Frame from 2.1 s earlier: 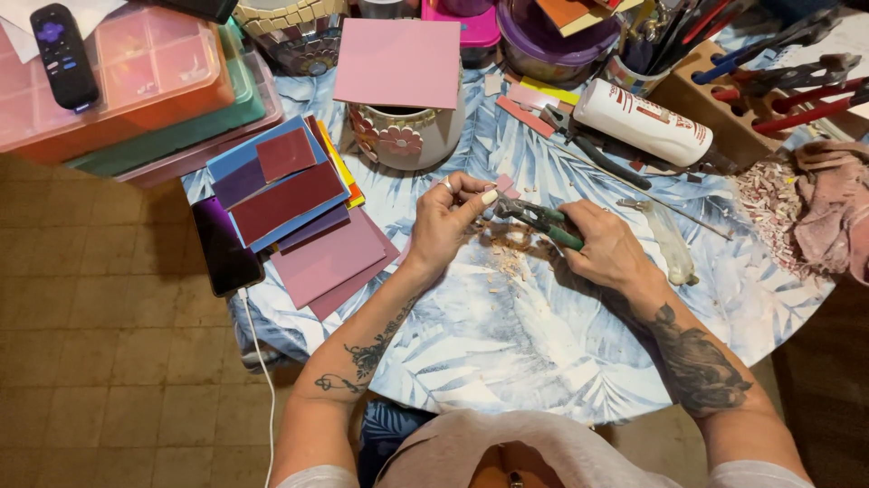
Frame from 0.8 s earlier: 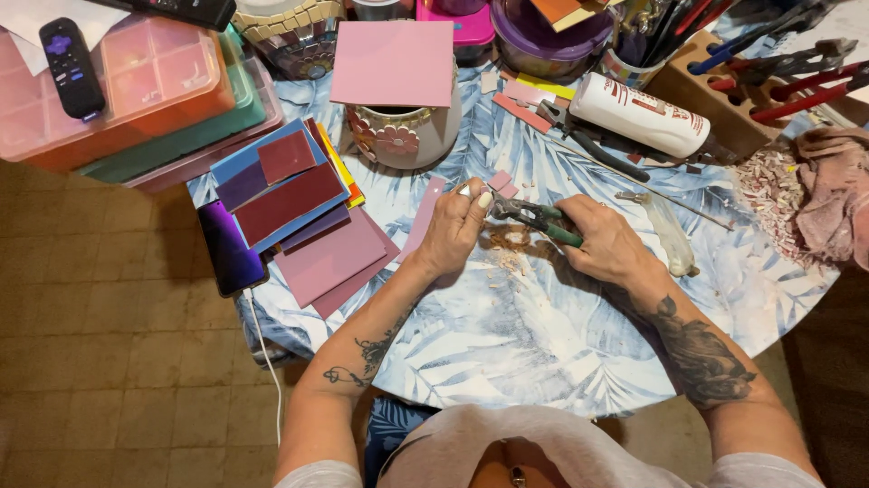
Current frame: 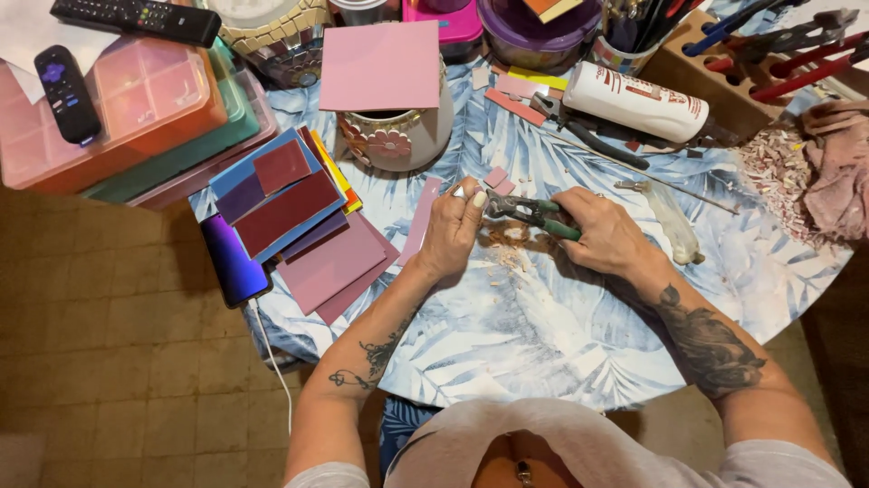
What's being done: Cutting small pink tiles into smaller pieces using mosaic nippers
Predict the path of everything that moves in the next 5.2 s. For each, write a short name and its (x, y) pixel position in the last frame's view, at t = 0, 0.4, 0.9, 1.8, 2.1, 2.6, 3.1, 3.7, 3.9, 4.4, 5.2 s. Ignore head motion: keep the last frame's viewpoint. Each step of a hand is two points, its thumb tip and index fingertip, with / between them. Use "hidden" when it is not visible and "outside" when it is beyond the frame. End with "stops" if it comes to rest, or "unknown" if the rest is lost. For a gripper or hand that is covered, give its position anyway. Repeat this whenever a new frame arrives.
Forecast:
small pink tile piece: (485, 195) (486, 195) (486, 211) (486, 214) (487, 214) (486, 211) (486, 213) (488, 218) stops

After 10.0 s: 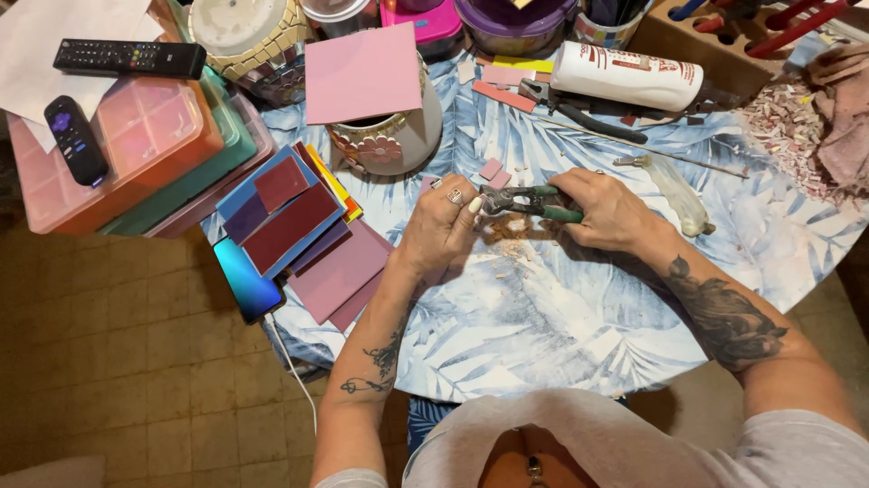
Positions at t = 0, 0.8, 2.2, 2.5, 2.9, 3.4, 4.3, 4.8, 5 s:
green-handled mosaic nippers: (531, 202) (531, 202) (540, 174) (544, 168) (534, 178) (536, 199) (520, 203) stops
small pink tile piece: (481, 210) (481, 210) (493, 197) (505, 209) (506, 219) (504, 207) (466, 199) stops
left hand: (480, 198)/(472, 215) (479, 202)/(471, 216) (477, 201)/(476, 214) (505, 215)/(500, 222) (497, 205)/(498, 222) (499, 203)/(508, 230) (461, 186)/(459, 207) stops
right hand: (552, 213)/(548, 187) (554, 215)/(547, 191) (544, 214)/(543, 185) (513, 217)/(511, 188) (503, 230)/(509, 207) (507, 239)/(527, 193) (546, 222)/(536, 193) stops

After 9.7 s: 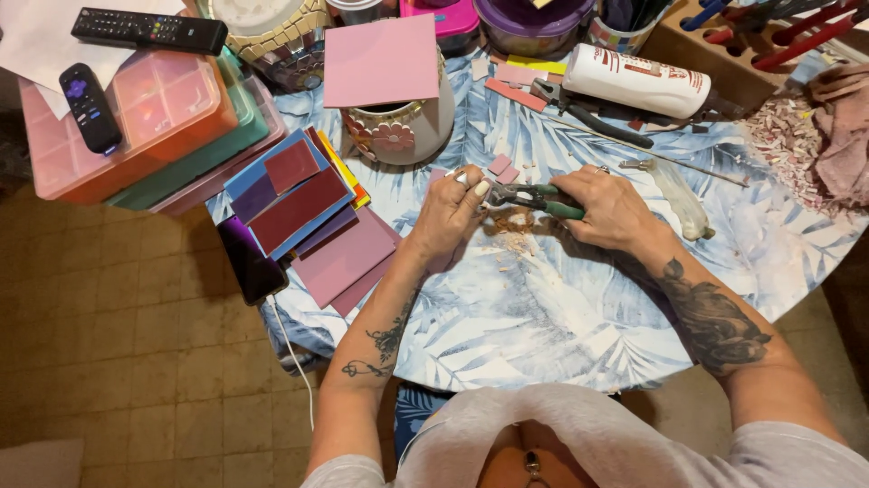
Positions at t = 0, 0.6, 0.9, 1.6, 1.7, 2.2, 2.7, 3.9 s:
right hand: (556, 215)/(555, 190) (555, 209)/(564, 196) (556, 214)/(559, 190) (559, 211)/(561, 189) (560, 210)/(562, 188) (559, 211)/(572, 201) (561, 216)/(560, 189) (556, 211)/(562, 193)

